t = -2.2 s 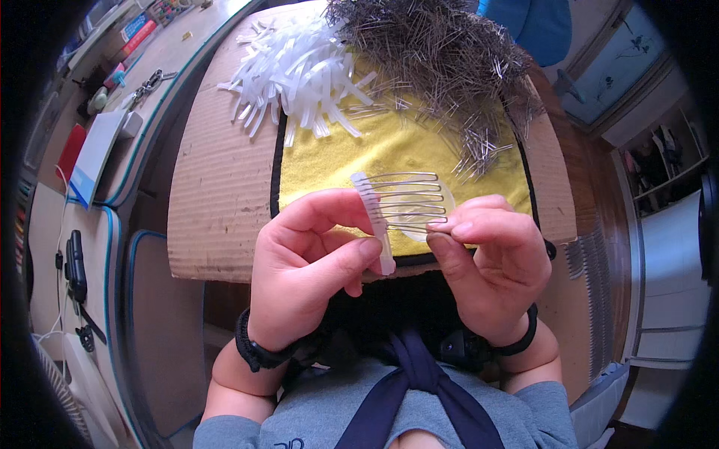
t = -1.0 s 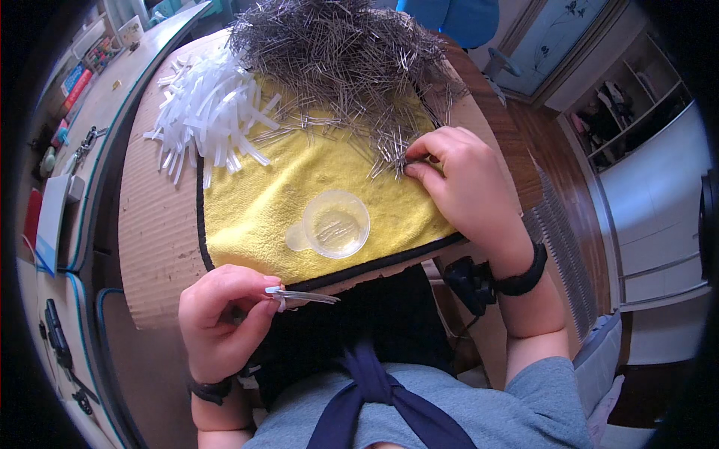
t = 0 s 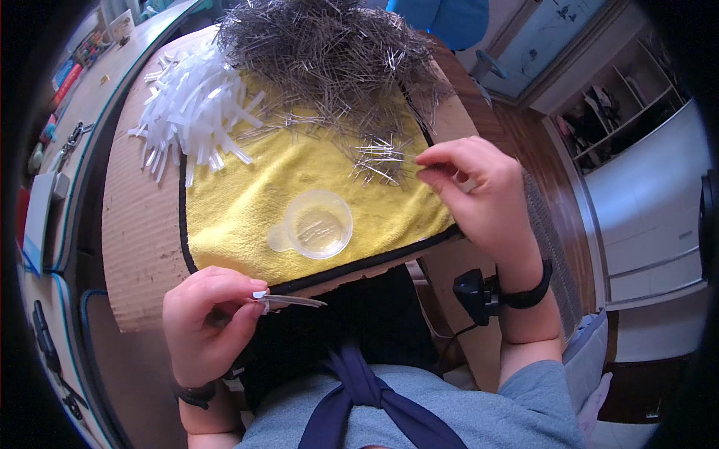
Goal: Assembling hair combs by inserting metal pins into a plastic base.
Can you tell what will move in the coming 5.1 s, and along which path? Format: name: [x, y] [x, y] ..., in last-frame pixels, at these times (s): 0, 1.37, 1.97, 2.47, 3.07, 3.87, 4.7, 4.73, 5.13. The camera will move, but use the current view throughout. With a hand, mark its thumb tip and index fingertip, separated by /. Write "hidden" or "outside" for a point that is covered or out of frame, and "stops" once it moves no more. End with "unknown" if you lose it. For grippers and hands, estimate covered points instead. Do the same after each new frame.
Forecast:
hair comb with white plastic base and metal teeth: [281, 300] [293, 314] [296, 308] [302, 312] [311, 313] [281, 287] [284, 224] stops
U-shaped metal pin: hidden hidden hidden [340, 212] [334, 214] [322, 214] [310, 251] stops
left hand: [257, 303]/[256, 286] [260, 316]/[269, 303] [265, 315]/[271, 304] [269, 316]/[273, 307] [272, 318]/[280, 310] [250, 302]/[248, 272] [271, 274]/[256, 207] [272, 273]/[257, 207] [277, 274]/[256, 204]
right hand: [434, 173]/[432, 161] [423, 211]/[420, 195] [429, 182]/[425, 173] [373, 203]/[366, 195] [377, 210]/[355, 201] [358, 204]/[350, 199] [346, 259]/[364, 242] [344, 259]/[362, 242] [342, 259]/[358, 243]

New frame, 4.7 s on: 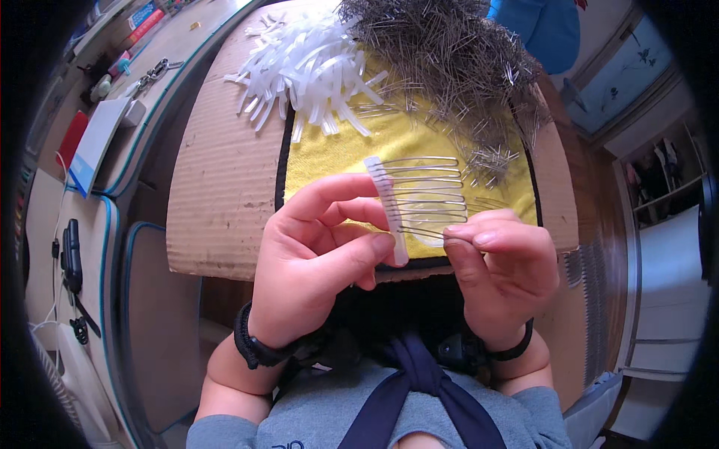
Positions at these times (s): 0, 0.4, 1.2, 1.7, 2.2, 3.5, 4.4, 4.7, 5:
hair comb with white plastic base and metal teeth: [407, 200] [410, 202] [416, 213] [382, 189] [388, 179] [397, 187] [400, 194] [404, 201] [398, 197]
U-shaped metal pin: [424, 232] [424, 234] [421, 237] [408, 208] hidden hidden hidden hidden hidden
U-shaped metal pin: hidden hidden hidden hidden [495, 212] [415, 222] [414, 232] [414, 235] [420, 225]
left hand: [382, 245]/[379, 177] [385, 248]/[376, 175] [383, 252]/[382, 191] [366, 226]/[358, 169] [370, 218]/[359, 164] [379, 222]/[369, 169] [377, 225]/[368, 172] [375, 232]/[369, 181] [368, 227]/[366, 178]
right hand: [453, 248]/[480, 236] [450, 248]/[475, 236] [452, 249]/[489, 235] [514, 192]/[514, 184] [519, 210]/[521, 186] [441, 240]/[460, 230] [448, 242]/[456, 234] [446, 241]/[467, 234] [462, 222]/[480, 180]

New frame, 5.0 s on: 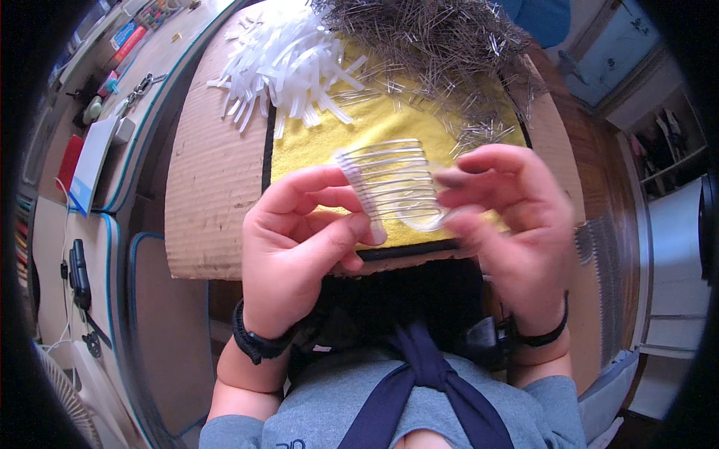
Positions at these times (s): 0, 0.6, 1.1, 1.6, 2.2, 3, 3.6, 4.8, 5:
hair comb with white plastic base and metal teeth: [381, 186] [376, 205] [392, 272] [388, 267] [360, 155] [391, 182] [379, 195] [357, 252] [355, 251]
U-shaped metal pin: hidden hidden [415, 195] [425, 189] [464, 201] [408, 227] [404, 227] hidden hidden
small tangled clump of metal pins: [476, 135] [476, 135] [476, 135] [476, 135] [476, 135] [476, 135] [476, 135] [517, 167] [512, 155]
left hand: [352, 220]/[346, 170] [348, 236]/[343, 189] [352, 285]/[362, 259] [345, 285]/[355, 253] [332, 195]/[315, 134] [358, 218]/[347, 162] [343, 221]/[331, 172] [327, 263]/[320, 228] [324, 263]/[319, 230]
right hand: [450, 208]/[466, 160] [510, 184]/[510, 171] [456, 204]/[441, 190] [462, 187]/[456, 180] [491, 204]/[517, 192] [442, 235]/[469, 210] [500, 188]/[508, 150] [542, 149]/[541, 144] [559, 161]/[561, 154]

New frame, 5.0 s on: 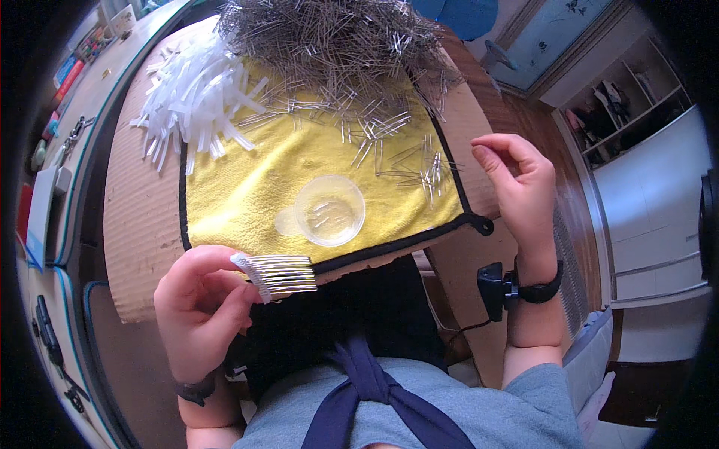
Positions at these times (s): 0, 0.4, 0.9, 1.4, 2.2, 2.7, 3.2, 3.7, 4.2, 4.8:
hair comb with white plastic base and metal teeth: [274, 275] [294, 295] [303, 301] [307, 304] [297, 301] [306, 309] [307, 311] [238, 245] [268, 203] [288, 221]
U-shaped metal pin: hidden [402, 176] [344, 213] [329, 225] [339, 217] [325, 218] [325, 219] [339, 197] [319, 252] [314, 258]
left hand: [248, 290]/[237, 259] [259, 301]/[263, 281] [265, 307]/[276, 288] [270, 306]/[281, 292] [261, 309]/[260, 282] [268, 313]/[279, 295] [269, 314]/[280, 301] [217, 273]/[206, 229] [253, 241]/[231, 187] [262, 254]/[240, 204]
right hand: [481, 150]/[483, 142] [435, 191]/[425, 181] [385, 211]/[373, 198] [370, 241]/[350, 221] [375, 198]/[367, 196] [357, 210]/[347, 206] [354, 210]/[345, 209] [371, 198]/[373, 192] [354, 253]/[368, 235] [348, 255]/[367, 229]

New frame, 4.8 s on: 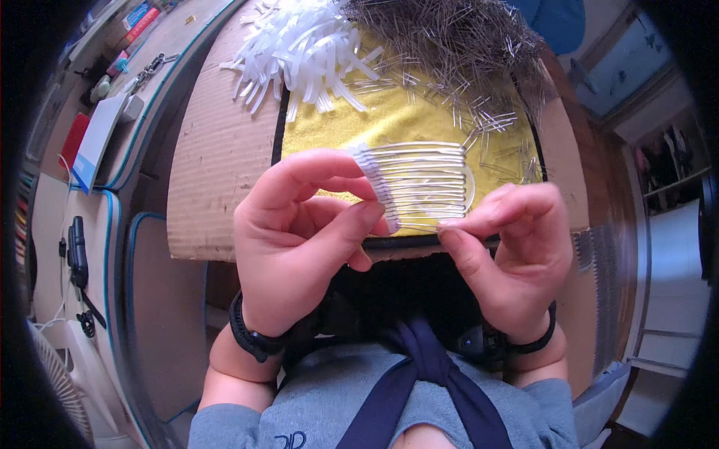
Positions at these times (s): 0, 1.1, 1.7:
hair comb with white plastic base and metal teeth: [402, 185] [498, 259] [550, 288]
left hand: [367, 212]/[354, 158] [453, 282]/[479, 209] [489, 306]/[504, 254]
right hand: [451, 232]/[479, 210] [464, 327]/[497, 186] [517, 353]/[549, 207]

